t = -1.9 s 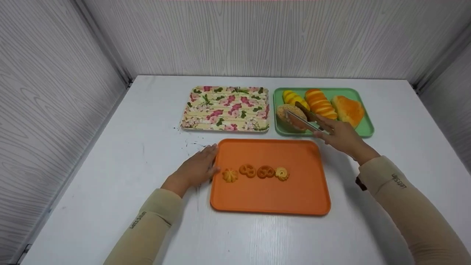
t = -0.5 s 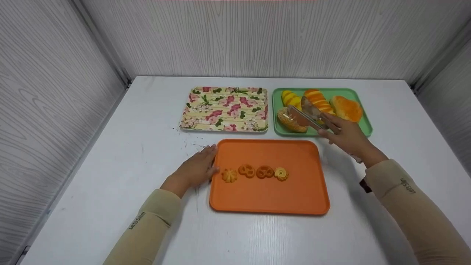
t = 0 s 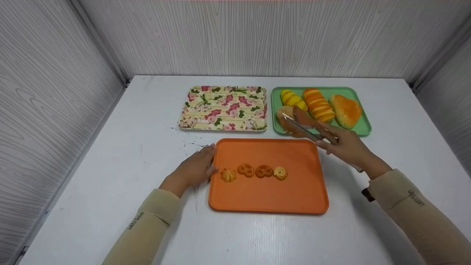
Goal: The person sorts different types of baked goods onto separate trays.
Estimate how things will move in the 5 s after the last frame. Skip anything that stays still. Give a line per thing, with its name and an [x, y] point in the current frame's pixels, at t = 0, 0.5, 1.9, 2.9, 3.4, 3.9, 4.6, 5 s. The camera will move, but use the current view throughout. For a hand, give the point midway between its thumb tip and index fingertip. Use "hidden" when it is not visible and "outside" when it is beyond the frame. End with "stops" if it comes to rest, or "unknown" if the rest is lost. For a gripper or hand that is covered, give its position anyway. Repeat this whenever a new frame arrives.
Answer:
metal serving tongs: [315, 132] [311, 149] [305, 173] [304, 165] [293, 146] [279, 130] [272, 120] [271, 121]
round yellow swirl cookie: [280, 173] [280, 173] [280, 173] [279, 170] [267, 152] [256, 131] [254, 125] [254, 125]
right hand: [313, 128] [307, 147] [302, 171] [303, 165] [291, 145] [277, 127] [268, 117] [267, 119]

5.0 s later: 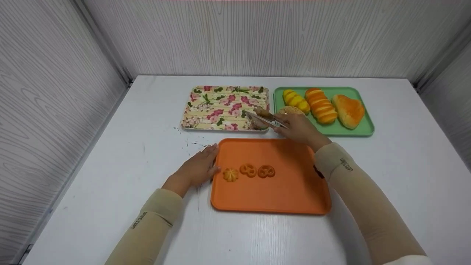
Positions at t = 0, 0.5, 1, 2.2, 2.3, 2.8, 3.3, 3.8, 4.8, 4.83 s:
metal serving tongs: [273, 121] [274, 123] [274, 120] [284, 154] [286, 157] [293, 166] stops
right hand: [270, 119] [269, 120] [271, 116] [279, 150] [281, 153] [289, 162] stops

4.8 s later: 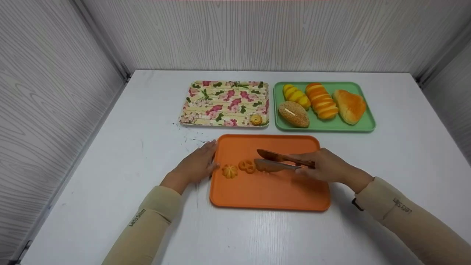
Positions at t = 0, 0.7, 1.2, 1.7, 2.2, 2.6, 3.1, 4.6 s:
metal serving tongs: [291, 163] [284, 146] [274, 127] [271, 115] [272, 109] [272, 109] [270, 109] [270, 145]
dark brown pretzel cookie: [264, 166] [258, 153] [252, 134] [255, 117] [257, 109] stops
right hand: [288, 161] [281, 145] [270, 126] [268, 113] [269, 107] [268, 108] [267, 107] [264, 141]

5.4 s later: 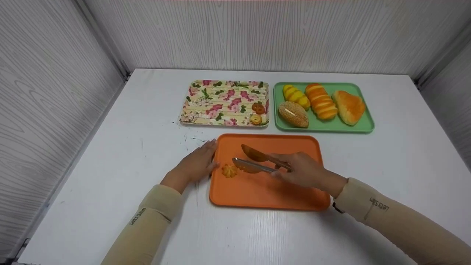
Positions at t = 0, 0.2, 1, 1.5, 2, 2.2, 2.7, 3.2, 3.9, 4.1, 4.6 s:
metal serving tongs: [269, 163] [269, 164] [268, 163] [267, 149] [263, 128] [261, 124] [258, 118] [257, 119] [259, 122] [259, 127] [254, 152]
golden pretzel cookie: [247, 166] [247, 166] [246, 166] [243, 153] [242, 130] [242, 125] [241, 120] stops
right hand: [265, 161] [265, 162] [265, 161] [265, 147] [258, 127] [256, 122] [254, 116] [253, 116] [256, 119] [257, 125] [250, 148]

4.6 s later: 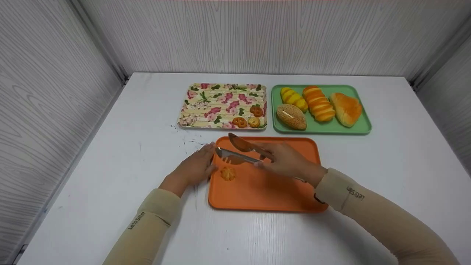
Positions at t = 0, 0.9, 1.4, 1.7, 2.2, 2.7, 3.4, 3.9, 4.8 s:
metal serving tongs: [252, 155] [248, 171] [248, 172] [248, 172] [253, 167] [255, 148] [256, 121] [256, 113] [255, 112]
flower-shaped cookie: [227, 174] [227, 174] [227, 174] [228, 173] [230, 171] [231, 154] [237, 121] [240, 113] [242, 111]
right hand: [249, 151] [245, 169] [245, 170] [246, 170] [250, 165] [251, 146] [252, 119] [252, 110] [252, 109]

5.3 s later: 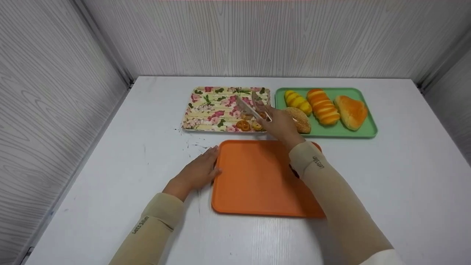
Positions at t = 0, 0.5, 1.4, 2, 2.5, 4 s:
metal serving tongs: [261, 112] [268, 104] [308, 100] [333, 107] [344, 126] [352, 164]
right hand: [256, 109] [265, 101] [306, 96] [330, 104] [342, 122] [350, 158]

